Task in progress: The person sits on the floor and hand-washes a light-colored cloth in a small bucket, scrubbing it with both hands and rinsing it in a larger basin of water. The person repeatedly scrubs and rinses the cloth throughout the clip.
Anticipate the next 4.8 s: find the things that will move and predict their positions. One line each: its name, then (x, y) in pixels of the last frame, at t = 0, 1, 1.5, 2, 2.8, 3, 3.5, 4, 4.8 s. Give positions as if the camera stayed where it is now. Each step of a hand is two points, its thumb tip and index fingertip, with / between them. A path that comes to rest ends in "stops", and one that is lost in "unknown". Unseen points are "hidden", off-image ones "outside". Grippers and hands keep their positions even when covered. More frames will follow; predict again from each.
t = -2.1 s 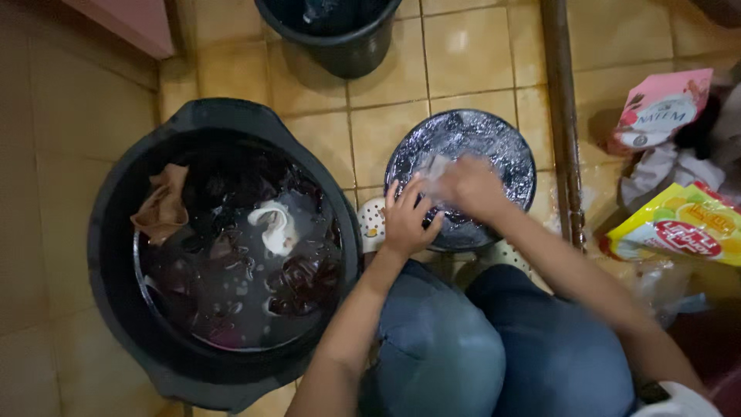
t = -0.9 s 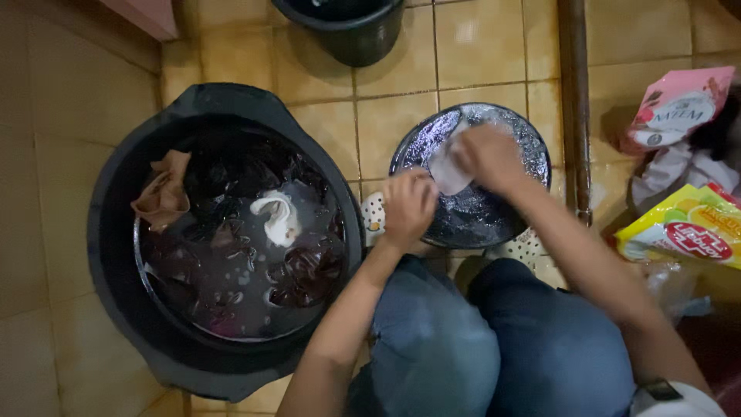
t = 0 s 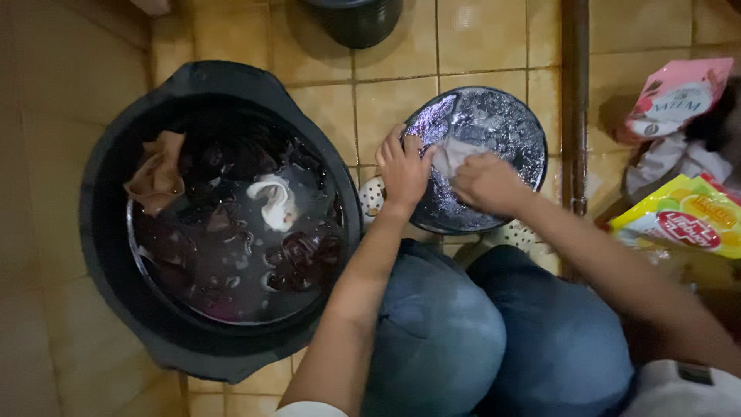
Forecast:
light gray sock: (459, 158) (459, 153) (463, 149) (481, 145) (480, 144) (483, 152) (488, 150) (476, 151) (464, 149)
left hand: (434, 149)/(415, 141) (433, 148)/(416, 141) (435, 144)/(418, 140) (436, 153)/(435, 144) (458, 178)/(458, 167) (446, 188)/(441, 181) (475, 197)/(482, 166) (475, 206)/(481, 169) (473, 202)/(475, 169)
right hand: (455, 189)/(459, 182) (475, 169)/(482, 162) (484, 161)/(490, 155) (521, 147)/(525, 133) (524, 135)/(532, 141) (542, 130)/(549, 136) (557, 129)/(558, 133) (510, 121)/(519, 119) (482, 151)/(491, 153)

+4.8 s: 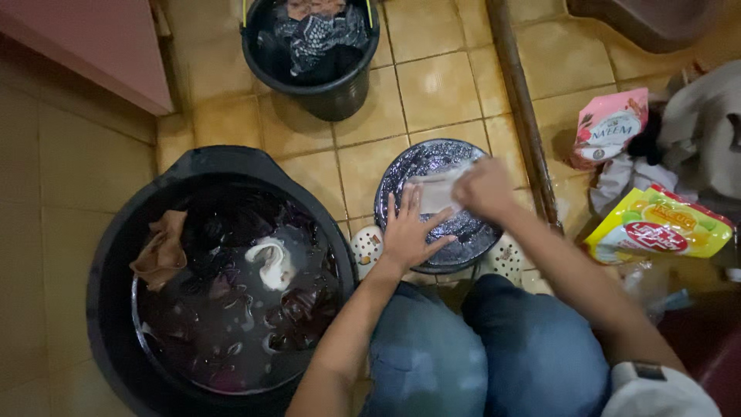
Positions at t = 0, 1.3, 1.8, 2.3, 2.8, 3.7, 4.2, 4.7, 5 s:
light gray sock: (439, 191) (431, 188) (434, 193) (438, 192) (452, 189) (451, 200) (455, 202) (455, 197) (444, 197)
left hand: (453, 238)/(451, 207) (454, 239)/(445, 210) (451, 239)/(448, 208) (450, 237)/(445, 207) (448, 236)/(444, 207) (458, 249)/(463, 221) (459, 248)/(464, 218) (458, 247)/(462, 217) (457, 244)/(457, 215)
right hand: (455, 191)/(465, 191) (437, 206)/(444, 203) (452, 187)/(459, 186) (457, 184)/(466, 186) (480, 175)/(490, 174) (492, 167)/(478, 170) (504, 174)/(504, 184) (496, 179)/(502, 159) (466, 190)/(472, 164)

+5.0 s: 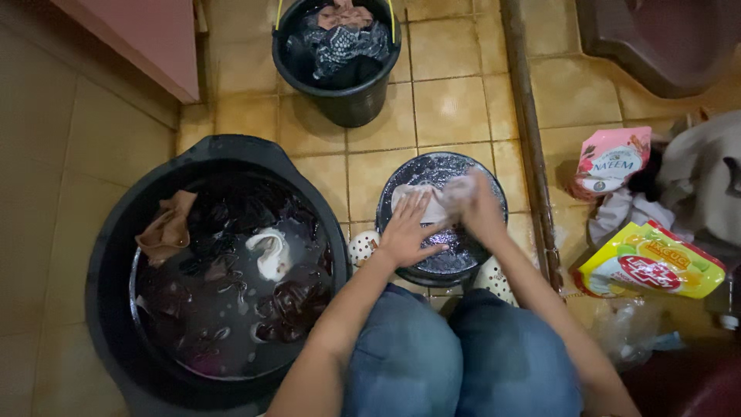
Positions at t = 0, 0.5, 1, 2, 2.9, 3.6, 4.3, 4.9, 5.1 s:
right hand: (460, 197)/(468, 173) (474, 178)/(480, 177) (449, 199)/(458, 193) (457, 196)/(454, 183) (467, 181)/(472, 181) (436, 213)/(437, 210) (449, 196)/(449, 194) (466, 184)/(469, 184) (451, 207)/(450, 201)

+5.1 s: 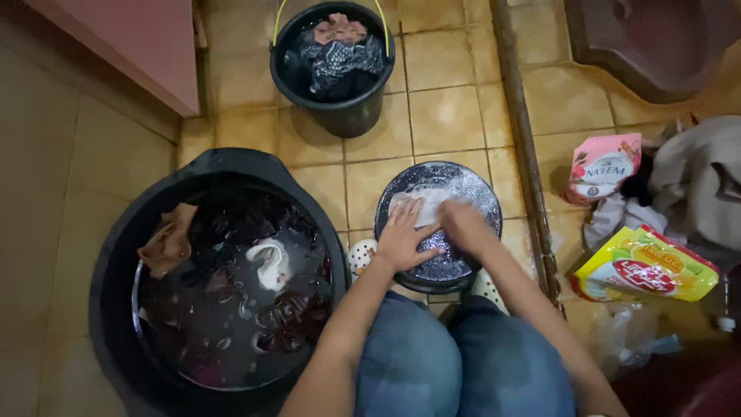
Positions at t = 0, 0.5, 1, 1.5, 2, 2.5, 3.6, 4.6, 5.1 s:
light gray sock: (430, 204) (418, 200) (421, 203) (410, 195) (409, 201) (448, 198) (446, 212) (434, 198) (423, 195)
left hand: (442, 250)/(442, 222) (440, 250)/(434, 226) (440, 249)/(438, 222) (439, 244)/(434, 213) (438, 242)/(437, 216) (408, 224)/(407, 215) (417, 240)/(416, 222) (432, 260)/(420, 221) (433, 258)/(420, 219)
right hand: (449, 214)/(448, 208) (430, 217)/(431, 216) (439, 216)/(440, 211) (422, 205)/(422, 204) (415, 190)/(410, 183) (499, 187)/(501, 180) (481, 214)/(493, 202) (455, 180)/(462, 180) (434, 182)/(438, 179)

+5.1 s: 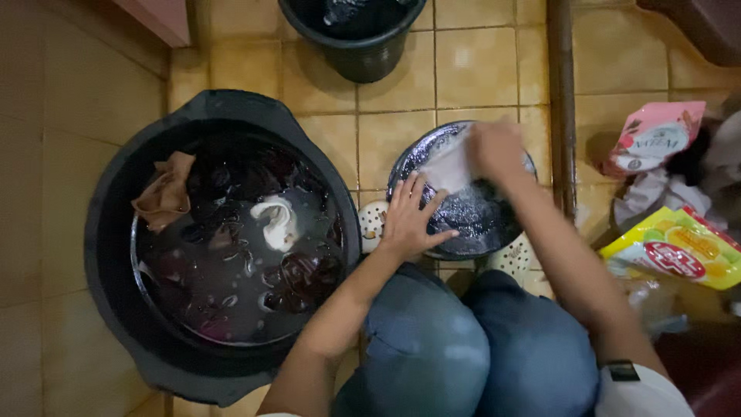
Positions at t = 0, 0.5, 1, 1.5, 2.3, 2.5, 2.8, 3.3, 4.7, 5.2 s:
light gray sock: (449, 164) (465, 168) (470, 171) (477, 168) (453, 182) (463, 170) (457, 178) (462, 168) (485, 169) (490, 169)
left hand: (456, 235)/(444, 191) (453, 232)/(443, 191) (453, 232)/(444, 191) (453, 229)/(443, 190) (450, 227)/(442, 192) (451, 228)/(444, 191) (451, 226)/(446, 191) (457, 217)/(452, 179) (456, 227)/(450, 180) (458, 225)/(453, 183)
right hand: (462, 149)/(467, 146) (481, 138)/(487, 137) (489, 144)/(495, 137) (506, 147)/(511, 145) (451, 177)/(451, 169) (469, 146)/(470, 139) (457, 163)/(459, 159) (453, 189)/(457, 182) (508, 178)/(522, 183) (516, 179)/(526, 180)

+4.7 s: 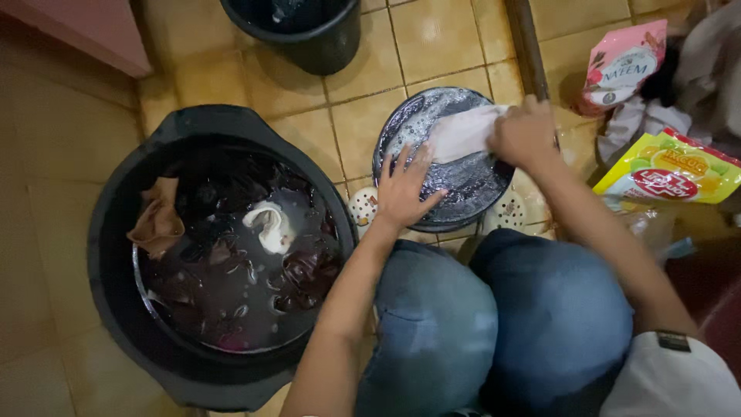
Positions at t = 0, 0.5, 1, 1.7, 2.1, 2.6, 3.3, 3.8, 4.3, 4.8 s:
light gray sock: (463, 132) (468, 131) (474, 129) (437, 145) (447, 133) (459, 140) (496, 137) (466, 131) (464, 143) (464, 149)
left hand: (444, 194)/(430, 150) (447, 193)/(433, 152) (455, 187)/(439, 164) (456, 189)/(439, 158) (456, 190)/(440, 159) (457, 192)/(440, 159) (459, 138)/(448, 128) (409, 132)/(403, 133) (432, 175)/(428, 158) (429, 170)/(430, 160)
right hand: (488, 137)/(503, 139) (496, 137)/(506, 136) (531, 103)/(526, 108) (444, 134)/(444, 132) (453, 104)/(461, 102) (475, 107)/(480, 102) (531, 134)/(532, 132) (522, 115)/(531, 114) (506, 136)/(516, 131) (506, 131)/(506, 139)

